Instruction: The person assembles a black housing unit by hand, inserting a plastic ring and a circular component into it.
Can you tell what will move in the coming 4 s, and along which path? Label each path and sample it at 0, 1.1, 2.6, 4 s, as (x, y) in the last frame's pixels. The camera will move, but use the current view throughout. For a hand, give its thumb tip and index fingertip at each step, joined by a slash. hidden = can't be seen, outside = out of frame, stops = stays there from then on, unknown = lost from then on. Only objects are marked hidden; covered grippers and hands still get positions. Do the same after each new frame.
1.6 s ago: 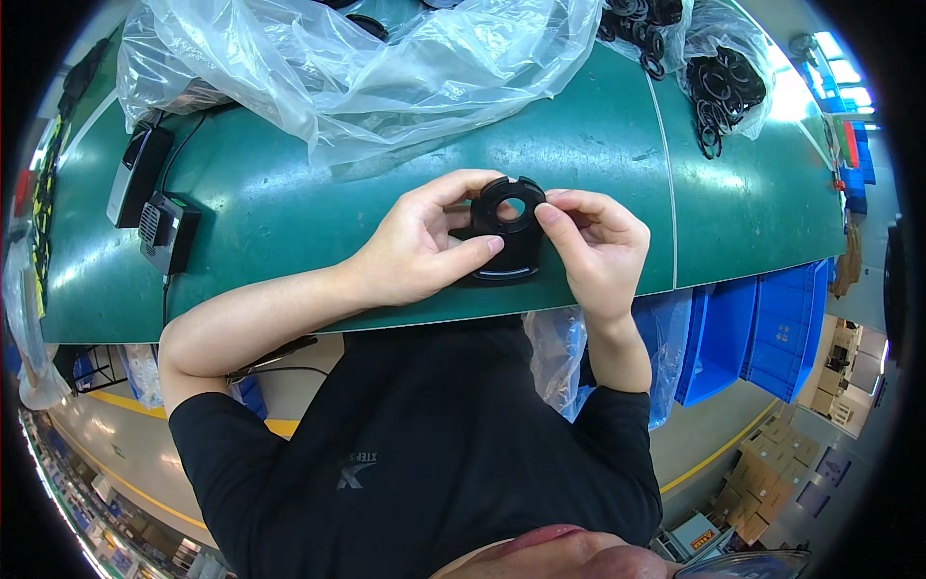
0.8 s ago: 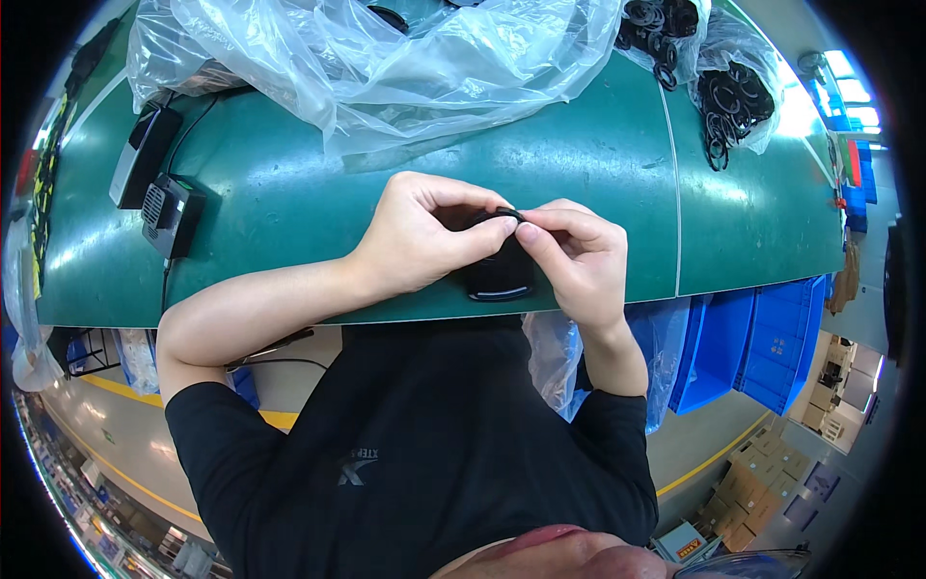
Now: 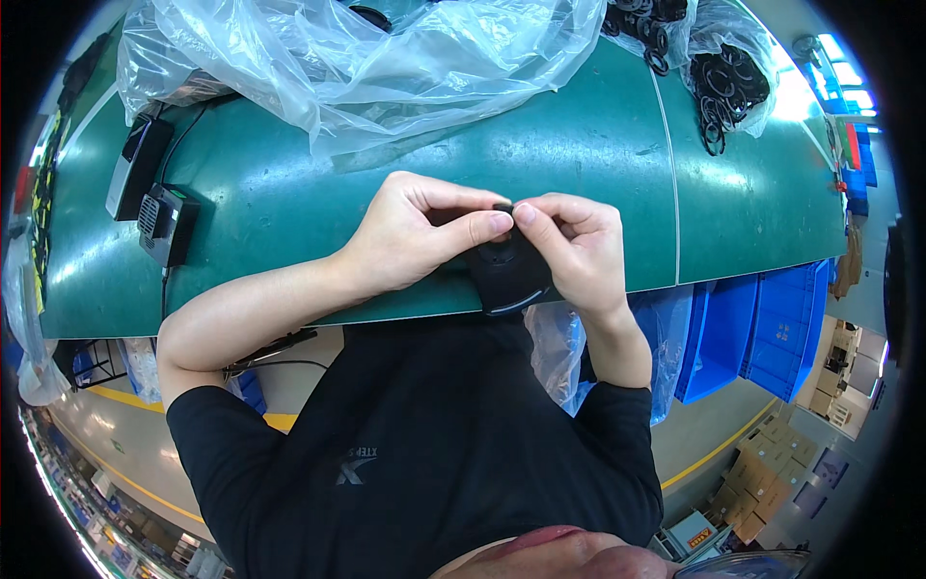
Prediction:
black plastic housing: (509, 269) (518, 233) (567, 324) hidden
left hand: (499, 221)/(509, 206) (499, 220)/(516, 201) (487, 200)/(515, 207) (504, 226)/(526, 218)
right hand: (521, 209)/(511, 207) (542, 202)/(545, 169) (595, 299)/(588, 276) (643, 305)/(636, 279)

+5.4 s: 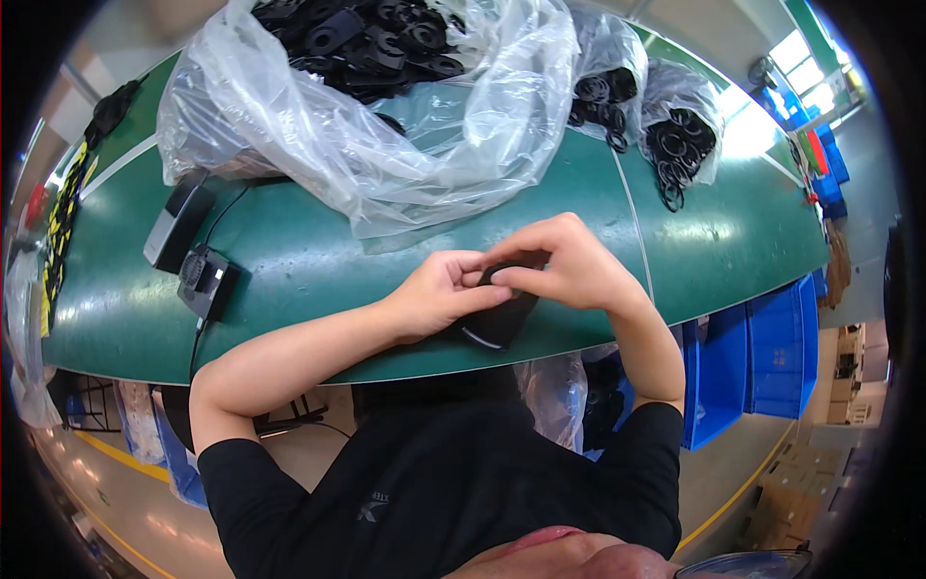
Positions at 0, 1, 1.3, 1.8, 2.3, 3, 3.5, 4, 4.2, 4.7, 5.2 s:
black plastic housing: (499, 313) (497, 281) (490, 283) (501, 299) (499, 295) (498, 294) (499, 293) (499, 289) stops
flat black circular component: hidden (562, 157) (493, 244) (500, 268) (499, 269) (497, 267) (499, 267) (499, 262) (501, 258) stops
thin black split ring: hidden hidden hidden hidden hidden (606, 224) (553, 247) (547, 244) (544, 241) (503, 254) (502, 256)
left hand: (502, 280)/(515, 268) (476, 244)/(501, 247) (476, 243)/(500, 245) (489, 267)/(504, 261) (486, 263)/(501, 262) (484, 260)/(499, 258) (483, 255)/(500, 250) (485, 257)/(502, 249) (487, 258)/(505, 251) (485, 260)/(507, 249) (490, 269)/(506, 251)
right hand: (508, 264)/(499, 251) (580, 168)/(576, 161) (508, 281)/(502, 260) (525, 260)/(520, 244) (659, 198)/(665, 201) (634, 218)/(624, 204) (572, 241)/(556, 228) (549, 261)/(558, 213) (543, 261)/(558, 209) (508, 279)/(521, 224) (507, 280)/(520, 228)

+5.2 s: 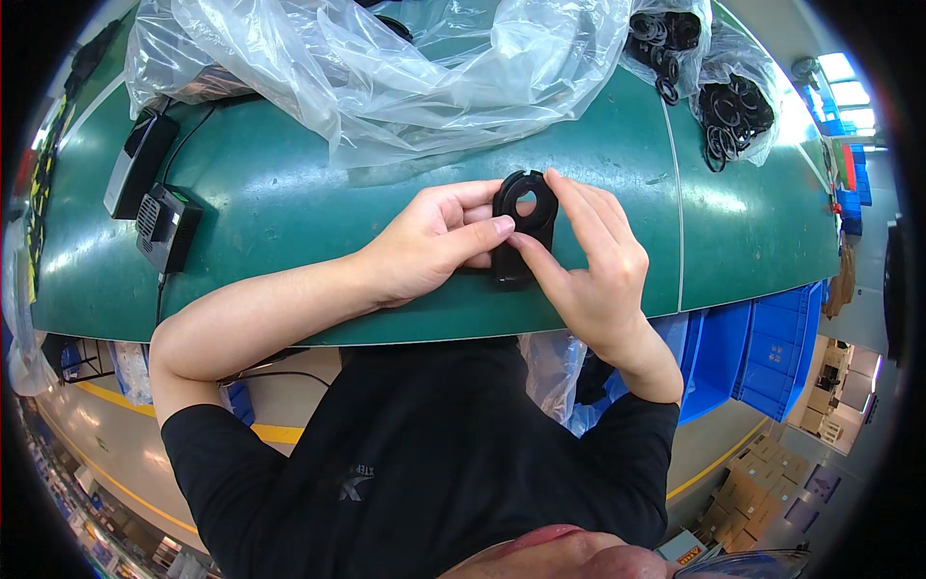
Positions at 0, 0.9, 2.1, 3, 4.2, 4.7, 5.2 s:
black plastic housing: (517, 240) (516, 266) (511, 276) (515, 243) (520, 258) (522, 262) (525, 263)
flat black circular component: (525, 203) (529, 233) (527, 247) (522, 207) (526, 234) (528, 240) (530, 247)
thin black split ring: (527, 204) (532, 233) (530, 244) (522, 209) (530, 237) (533, 244) (534, 251)
left hand: (509, 219)/(530, 195) (513, 232)/(529, 227) (511, 236)/(525, 241) (509, 236)/(525, 208) (507, 260)/(524, 232) (509, 267)/(526, 236) (510, 272)/(531, 243)
right hand: (529, 235)/(556, 173) (542, 212)/(536, 200) (528, 220)/(520, 215) (536, 234)/(558, 188) (542, 256)/(559, 240) (536, 272)/(544, 255) (546, 271)/(563, 259)

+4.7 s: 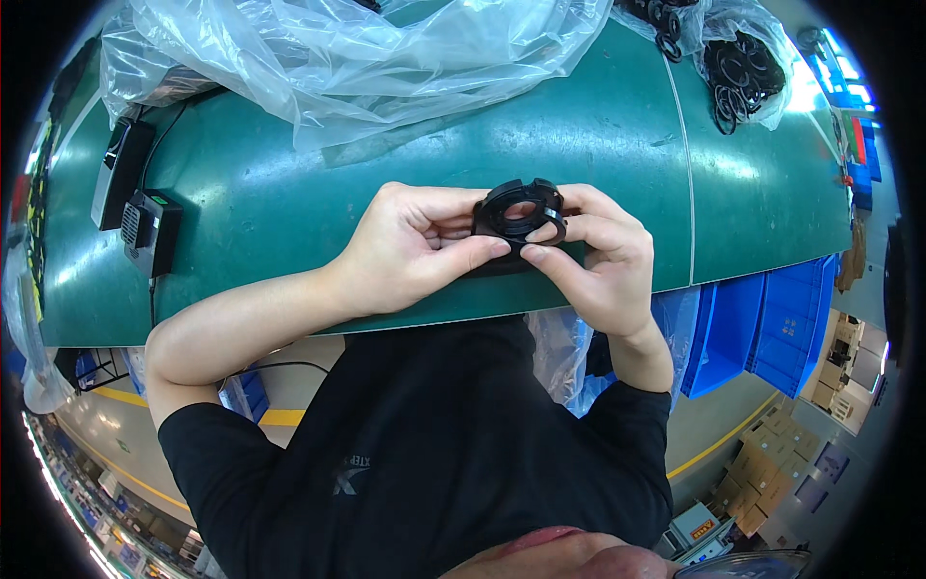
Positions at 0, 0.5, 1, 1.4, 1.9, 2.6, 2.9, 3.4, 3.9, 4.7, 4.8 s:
black plastic housing: (512, 236) (516, 237) (511, 233) (507, 227) (508, 225) (482, 255) (484, 263) (487, 258) (494, 267) (495, 265) (506, 271)
flat black circular component: (518, 211) (520, 218) (515, 210) (512, 199) (511, 192) hidden hidden hidden hidden hidden hidden
thin black split ring: (524, 216) (524, 223) (519, 214) (515, 203) (512, 194) hidden hidden hidden hidden hidden hidden
left hand: (497, 243)/(516, 206) (498, 248)/(521, 214) (498, 239)/(516, 208) (500, 232)/(516, 199) (496, 229)/(514, 191) (491, 213)/(503, 196) (488, 212)/(498, 206) (487, 209)/(500, 193) (490, 217)/(497, 208) (489, 209)/(503, 201) (496, 216)/(515, 201)
right hand: (529, 246)/(537, 227) (539, 244)/(558, 231) (532, 235)/(549, 221) (528, 231)/(547, 214) (538, 219)/(540, 180) (519, 220)/(528, 213) (515, 221)/(508, 209) (518, 220)/(515, 204) (516, 226)/(511, 212) (513, 216)/(505, 208) (522, 209)/(510, 206)

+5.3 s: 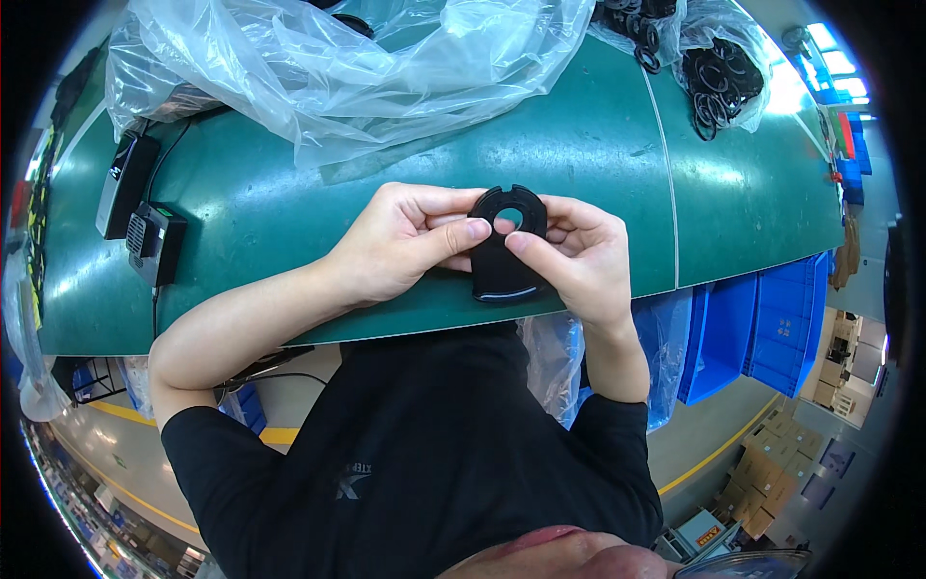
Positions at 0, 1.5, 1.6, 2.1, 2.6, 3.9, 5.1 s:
black plastic housing: (508, 253) (574, 338) (596, 335) hidden hidden hidden hidden
black plastic housing: hidden hidden hidden hidden hidden outside (477, 228)
left hand: (484, 221)/(505, 200) (463, 222)/(485, 202) (466, 222)/(489, 203) (453, 207)/(473, 190) (490, 242)/(510, 224) (501, 259)/(523, 256) (448, 180)/(467, 172)
right hand: (516, 234)/(515, 198) (594, 329)/(588, 316) (612, 332)/(609, 322) (616, 336)/(610, 336) (639, 368)/(631, 349) outside (625, 55)/(627, 44)

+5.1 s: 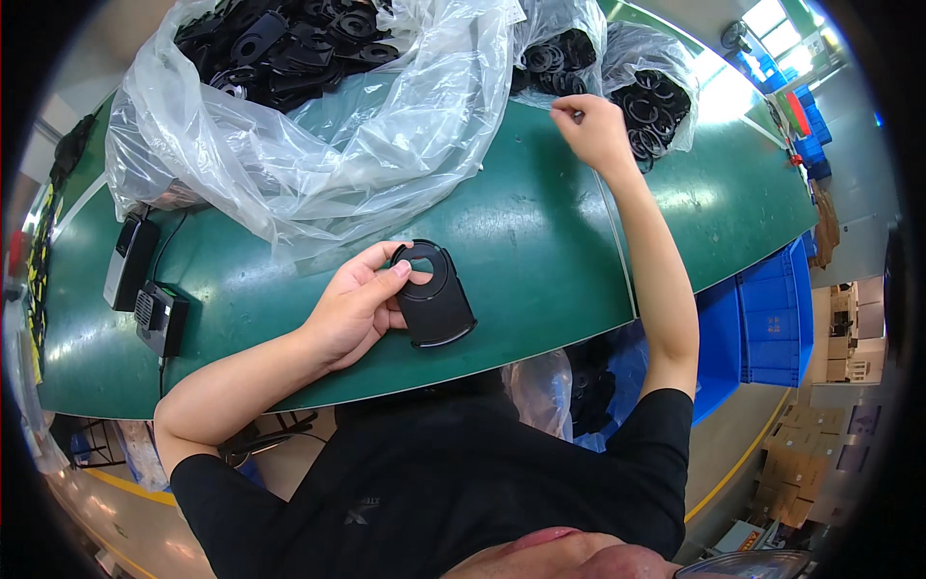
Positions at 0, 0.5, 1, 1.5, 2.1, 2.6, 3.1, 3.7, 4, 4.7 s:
flat black circular component: (574, 113) (530, 117) (433, 243) (436, 256) (437, 269) (429, 262) (432, 261) stops
thin black split ring: hidden hidden hidden hidden hidden hidden (646, 158) (547, 189) (497, 233) (498, 232)
left hand: (402, 259)/(419, 250) (399, 258)/(424, 246) (420, 268)/(441, 238) (425, 269)/(442, 239) (421, 273)/(440, 260) (411, 267)/(432, 256) (414, 265)/(436, 254) stops
right hand: (550, 113)/(551, 102) (541, 112)/(541, 113) (450, 223)/(449, 232) (451, 230)/(448, 216) (449, 258)/(449, 251) (574, 151)/(576, 141) (639, 154)/(640, 153) (579, 182)/(570, 165) (533, 218)/(543, 198) (496, 246)/(498, 186)

